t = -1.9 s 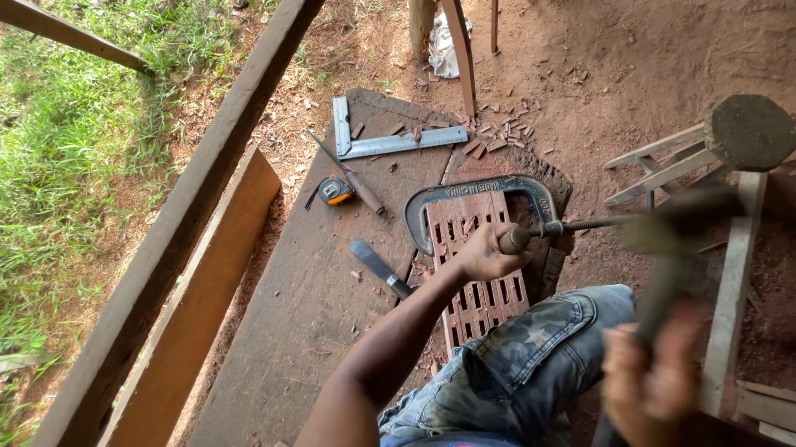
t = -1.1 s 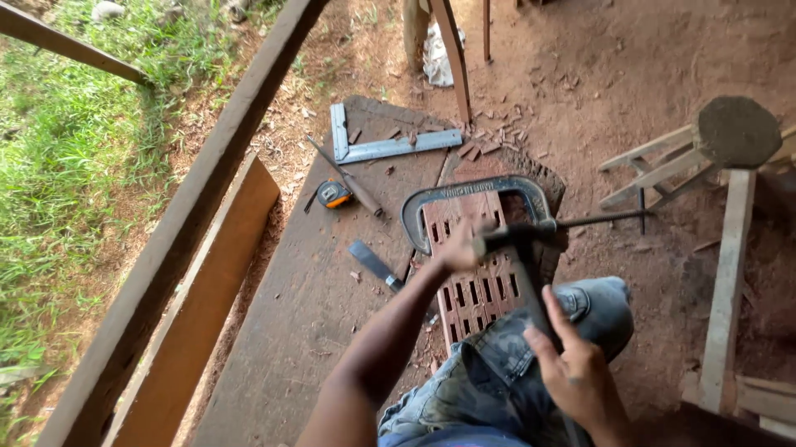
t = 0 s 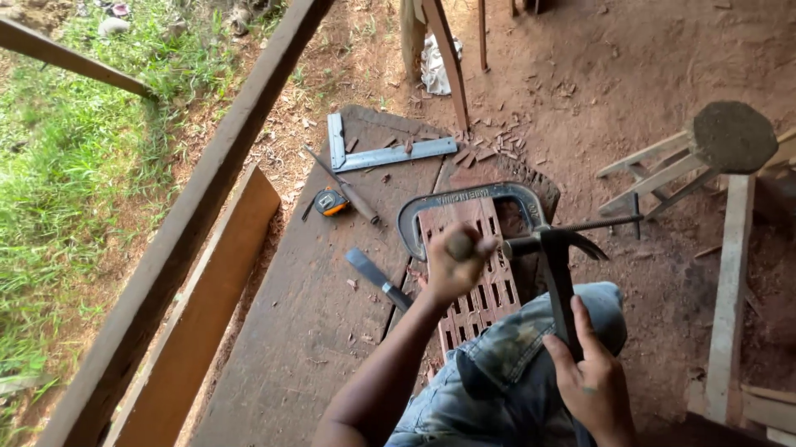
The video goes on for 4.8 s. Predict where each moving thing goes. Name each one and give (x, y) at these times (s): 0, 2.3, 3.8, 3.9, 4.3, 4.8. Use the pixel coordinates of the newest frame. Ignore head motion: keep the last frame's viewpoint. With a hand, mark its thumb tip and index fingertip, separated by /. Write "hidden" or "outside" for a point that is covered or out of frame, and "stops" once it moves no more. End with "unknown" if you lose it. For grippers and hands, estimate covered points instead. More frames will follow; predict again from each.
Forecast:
black claw hammer: (561, 298) (579, 294) (614, 294) (613, 295) (617, 296) (545, 301)
chisel with round wooden handle: (460, 247) (474, 310) (516, 259) (513, 258) (500, 246) (488, 261)
left hand: (498, 244)/(482, 251) (504, 320)/(485, 314) (548, 260)/(542, 243) (547, 257)/(542, 237) (522, 240)/(513, 235) (517, 254)/(506, 252)
right hand: (551, 341)/(580, 298) (564, 333)/(593, 295) (593, 338)/(630, 297) (591, 338)/(628, 298) (598, 347)/(637, 307) (540, 347)/(561, 308)

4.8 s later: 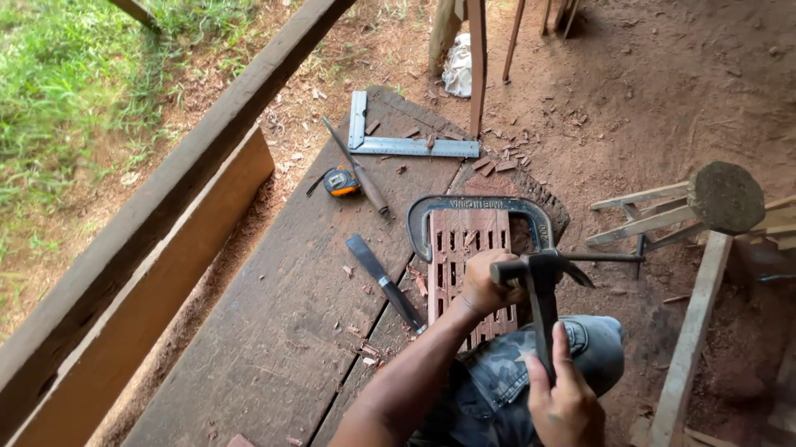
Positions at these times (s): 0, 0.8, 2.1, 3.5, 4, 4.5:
black claw hammer: (545, 320) (671, 393) (584, 344) (540, 325) (563, 325) (561, 327)
chisel with round wooden handle: (498, 272) (494, 297) (458, 241) (468, 312) (467, 209) (461, 212)
left hand: (528, 270)/(518, 266) (507, 290)/(494, 292) (486, 236)/(472, 244) (497, 321)/(483, 318) (486, 179)/(474, 177) (469, 199)/(471, 177)
right hand: (532, 364)/(560, 330) (631, 419)/(680, 385) (557, 373)/(598, 345) (531, 364)/(559, 326) (546, 362)/(578, 328) (543, 362)/(575, 330)

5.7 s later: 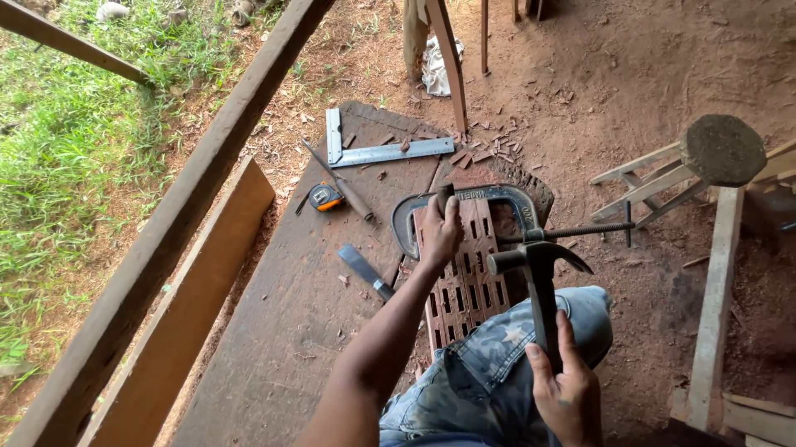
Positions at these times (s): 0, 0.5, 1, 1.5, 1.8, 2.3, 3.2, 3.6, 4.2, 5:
black claw hammer: (544, 310) (544, 314) (541, 315) (540, 321) (538, 317) (538, 318) (534, 319) (535, 319) (540, 319) (582, 315)
chisel with round wooden handle: (446, 214) (441, 214) (454, 205) (446, 224) (434, 215) (469, 236) (472, 242) (479, 240) (494, 245) (476, 248)
left hand: (455, 200)/(458, 203) (457, 204)/(452, 204) (471, 193)/(464, 199) (459, 211)/(461, 224) (458, 211)/(450, 210) (497, 228)/(483, 225) (495, 248)/(491, 242) (505, 246)/(492, 247) (519, 257)/(513, 250) (500, 255)/(488, 252)
right hand: (531, 352)/(563, 315) (531, 354)/(562, 317) (529, 352)/(559, 317) (530, 353)/(559, 316) (529, 352)/(557, 315) (528, 353)/(557, 316) (525, 353)/(554, 318) (524, 353)/(553, 318) (528, 352)/(559, 318) (567, 363)/(593, 324)

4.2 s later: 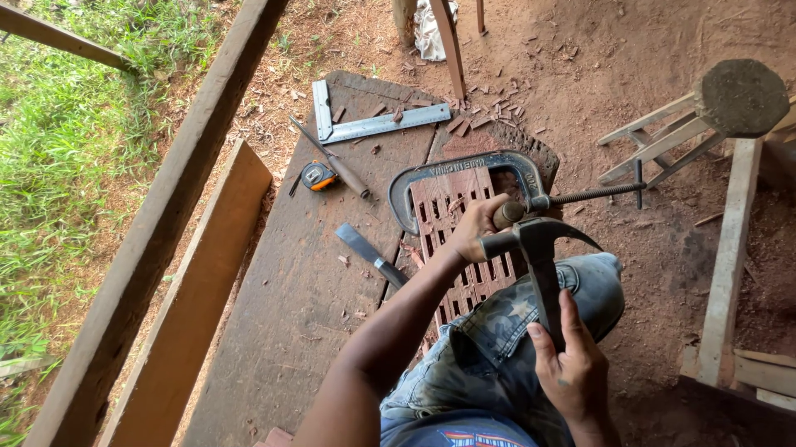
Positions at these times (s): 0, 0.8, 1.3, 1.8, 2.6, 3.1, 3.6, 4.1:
black claw hammer: (546, 294) (590, 290) (516, 287) (523, 281) (572, 288) (570, 292) (571, 294) (569, 320)
chisel with round wooden handle: (495, 220) (476, 224) (459, 237) (465, 234) (464, 210) (447, 229) (439, 236) (458, 235)
left hand: (521, 231)/(515, 224) (501, 230)/(489, 227) (507, 236)/(503, 227) (503, 243)/(507, 236) (496, 209)/(484, 216) (471, 229)/(466, 228) (462, 231)/(458, 236) (483, 233)/(476, 236)
right hand: (534, 329)/(566, 293) (574, 341)/(602, 300) (516, 332)/(532, 281) (522, 322)/(541, 274) (558, 332)/(586, 292) (557, 331)/(586, 292) (559, 333)/(587, 293) (544, 351)/(577, 308)

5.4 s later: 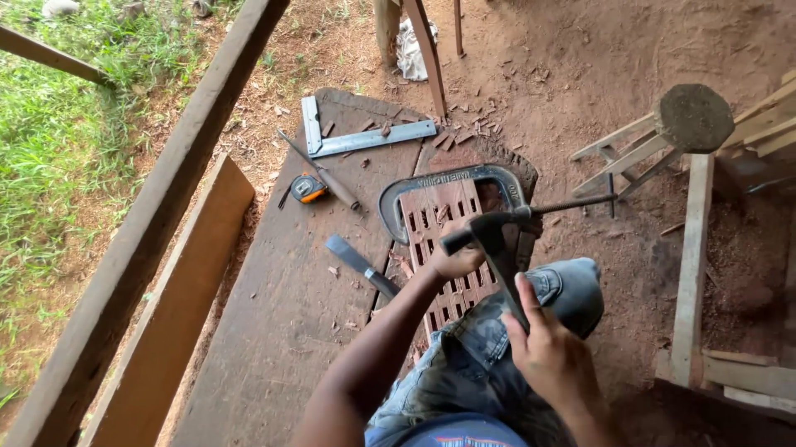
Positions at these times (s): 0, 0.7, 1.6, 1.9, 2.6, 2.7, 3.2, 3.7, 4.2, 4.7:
black claw hammer: (510, 283) (548, 279) (556, 289) (553, 288) (549, 287) stops
chisel with round wooden handle: (455, 247) (477, 201) (451, 197) (457, 193) (426, 196) (426, 199) (463, 192) (464, 187) (450, 187) (467, 187)
left hand: (494, 242)/(491, 240) (490, 193)/(488, 201) (479, 186)/(464, 191) (488, 191)/(470, 197) (445, 183)/(439, 187) (445, 190)/(439, 191) (491, 191)/(488, 190) (491, 184)/(488, 180) (470, 184)/(464, 185) (492, 185)/(488, 185)
right hand: (514, 316)/(530, 272) (539, 316)/(558, 274) (543, 327)/(567, 282) (540, 328)/(566, 283) (537, 330)/(563, 287) stops

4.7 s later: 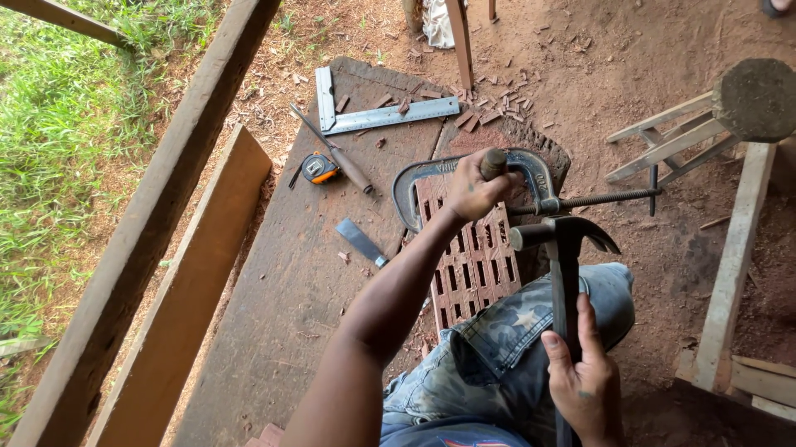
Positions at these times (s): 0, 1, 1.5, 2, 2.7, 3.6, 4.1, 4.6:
black claw hammer: (565, 296) (719, 392) (583, 269) (527, 275) (560, 263) (593, 270) stops
chisel with round wooden handle: (486, 176) (490, 210) (493, 212) (478, 227) (478, 198) (481, 173) (482, 183) (459, 196)
left hand: (514, 176)/(509, 176) (511, 219)/(498, 216) (514, 225)/(515, 213) (515, 210)/(511, 210) (504, 210)/(508, 193) (495, 135)/(493, 151) (495, 178)/(497, 176) (482, 182)/(474, 187)
right hand: (549, 340)/(582, 296) (713, 377)/(693, 359) (597, 325)/(604, 288) (530, 303)/(549, 259) (551, 301)/(577, 257) (576, 311)/(606, 277) stops

